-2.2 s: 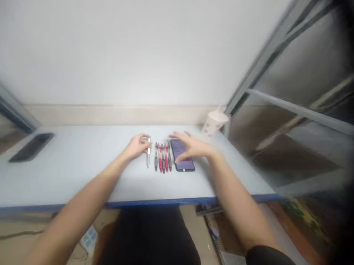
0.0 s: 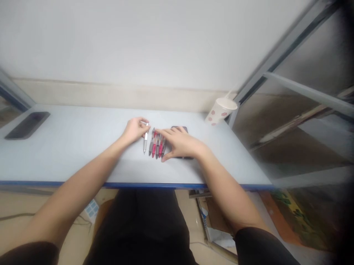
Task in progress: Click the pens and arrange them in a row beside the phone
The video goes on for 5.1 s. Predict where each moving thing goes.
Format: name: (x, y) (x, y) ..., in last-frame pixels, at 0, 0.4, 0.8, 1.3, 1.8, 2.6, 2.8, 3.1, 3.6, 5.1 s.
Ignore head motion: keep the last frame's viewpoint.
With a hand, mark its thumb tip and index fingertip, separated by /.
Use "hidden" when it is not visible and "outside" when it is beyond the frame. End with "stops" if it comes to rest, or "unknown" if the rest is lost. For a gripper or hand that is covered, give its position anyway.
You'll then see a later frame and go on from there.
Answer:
black click pen: (164, 145) (162, 144) (155, 139) (167, 128) (178, 116) (165, 122) (161, 121) (164, 125) (161, 131) (164, 119)
red click pen: (161, 145) (159, 145) (153, 146) (155, 145) (149, 142) stops
black click pen: (158, 146) (155, 146) (151, 147) (150, 151) (149, 148) stops
red click pen: (155, 144) (152, 144) (148, 147) (147, 152) (145, 148) stops
black click pen: (152, 142) (149, 144) (144, 147) (143, 153) (142, 149) stops
white click pen: (146, 138) (146, 141) (140, 144) (138, 146) (137, 149) (140, 146) stops
left hand: (150, 127)/(149, 124) (151, 128)/(150, 123) (149, 129)/(150, 127) (162, 140)/(158, 135) (151, 132)/(147, 125) (153, 134)/(151, 131) (154, 130)/(150, 126) (157, 127)/(157, 126) (158, 128)/(154, 140) (156, 127)/(153, 132)
right hand: (161, 161)/(153, 130) (159, 158)/(150, 126) (156, 157)/(141, 133) (171, 120)/(166, 117) (179, 109)/(175, 117) (170, 121)/(170, 120) (167, 124)/(172, 124) (165, 121)/(170, 128) (163, 133)/(165, 135) (175, 115)/(176, 114)

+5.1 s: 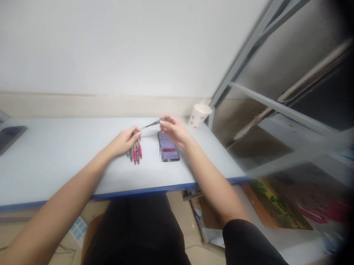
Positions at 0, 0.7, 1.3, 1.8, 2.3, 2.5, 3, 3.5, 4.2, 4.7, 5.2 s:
black click pen: (148, 126) (152, 126) (152, 125) (153, 124) (151, 126) (145, 130) (148, 132) (145, 134) (146, 136) (144, 137) (143, 134)
right hand: (158, 122)/(159, 121) (166, 114)/(167, 115) (163, 117)/(164, 118) (166, 116)/(167, 117) (161, 118)/(162, 119) (154, 126)/(154, 124) (152, 124)/(160, 137) (147, 134)/(152, 136) (149, 134)/(153, 142) (147, 134)/(151, 142) (141, 143)/(147, 138)

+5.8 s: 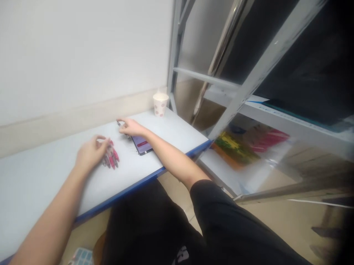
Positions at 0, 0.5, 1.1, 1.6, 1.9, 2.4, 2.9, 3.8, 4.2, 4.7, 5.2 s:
black click pen: (122, 128) (126, 131) (124, 132) (128, 130) (128, 129) (128, 134) (126, 138) (127, 143) stops
red click pen: (114, 151) (114, 151) (114, 151) (120, 146) (120, 145) (118, 148) (116, 147) (110, 137) (102, 131) (106, 126) (116, 133)
left hand: (108, 139)/(106, 142) (119, 139)/(115, 139) (122, 139)/(116, 141) (123, 140)/(118, 144) (121, 141)/(118, 148) (117, 143)/(116, 149) (116, 141)/(114, 147) (109, 133)/(109, 139) (104, 131)/(103, 133) (101, 132)/(99, 130) (109, 135)/(111, 143)
right hand: (121, 132)/(115, 122) (120, 131)/(117, 121) (121, 133)/(117, 123) (123, 129)/(119, 119) (125, 127)/(121, 116) (122, 131)/(122, 121) (117, 133)/(119, 125) (121, 131)/(121, 131) (109, 141)/(119, 142) (113, 122)/(127, 127) (119, 132)/(127, 133)

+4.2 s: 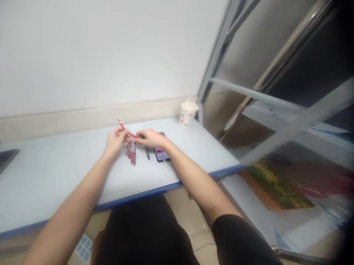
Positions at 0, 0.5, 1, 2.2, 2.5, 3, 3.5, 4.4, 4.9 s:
red click pen: (128, 130) (132, 127) (139, 134) (142, 127) (143, 126) (144, 126) (144, 127) (135, 131) (133, 129)
left hand: (129, 130)/(127, 132) (126, 131)/(125, 128) (133, 135)/(133, 142) (137, 138)/(137, 140) (136, 138)/(136, 138) (137, 137)/(137, 139) (137, 137)/(138, 139) (130, 130)/(128, 130) (129, 128)/(123, 125)
right hand: (131, 141)/(140, 143) (139, 124)/(151, 131) (143, 134)/(150, 137) (145, 122)/(147, 123) (147, 118)/(149, 120) (150, 116)/(152, 119) (148, 120)/(149, 122) (142, 133)/(144, 131) (142, 125)/(144, 132)

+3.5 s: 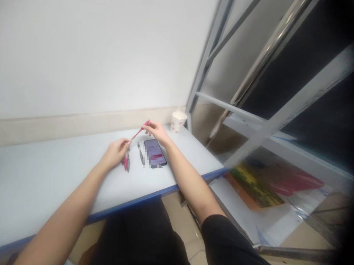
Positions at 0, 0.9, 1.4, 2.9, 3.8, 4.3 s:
red click pen: (138, 133) (129, 137) (127, 136) (132, 146) (136, 142) (137, 144)
left hand: (131, 143)/(131, 145) (125, 136)/(121, 136) (123, 134)/(117, 131) (131, 138)/(123, 135) (131, 151)/(126, 153) (131, 153)/(127, 156)
right hand: (142, 127)/(143, 129) (136, 139)/(138, 138) (136, 131)/(138, 138) (129, 144)/(126, 138) (134, 138)/(133, 130) (134, 138)/(133, 131)

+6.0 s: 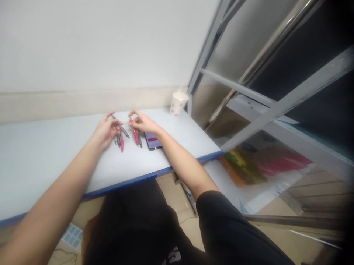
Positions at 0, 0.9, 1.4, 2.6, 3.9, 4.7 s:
red click pen: (134, 130) (133, 131) (137, 138) stops
black click pen: (121, 127) (116, 129) (119, 129) (126, 126) (129, 125) (132, 115)
left hand: (119, 121)/(116, 112) (113, 118)/(113, 112) (114, 120)/(114, 113) (122, 124)/(119, 134) (125, 125)/(124, 131) (131, 127)/(129, 123)
right hand: (129, 124)/(130, 118) (127, 126)/(129, 119) (132, 132)/(130, 126) (127, 126)/(130, 129) (131, 125)/(134, 124) (135, 108)/(134, 104)

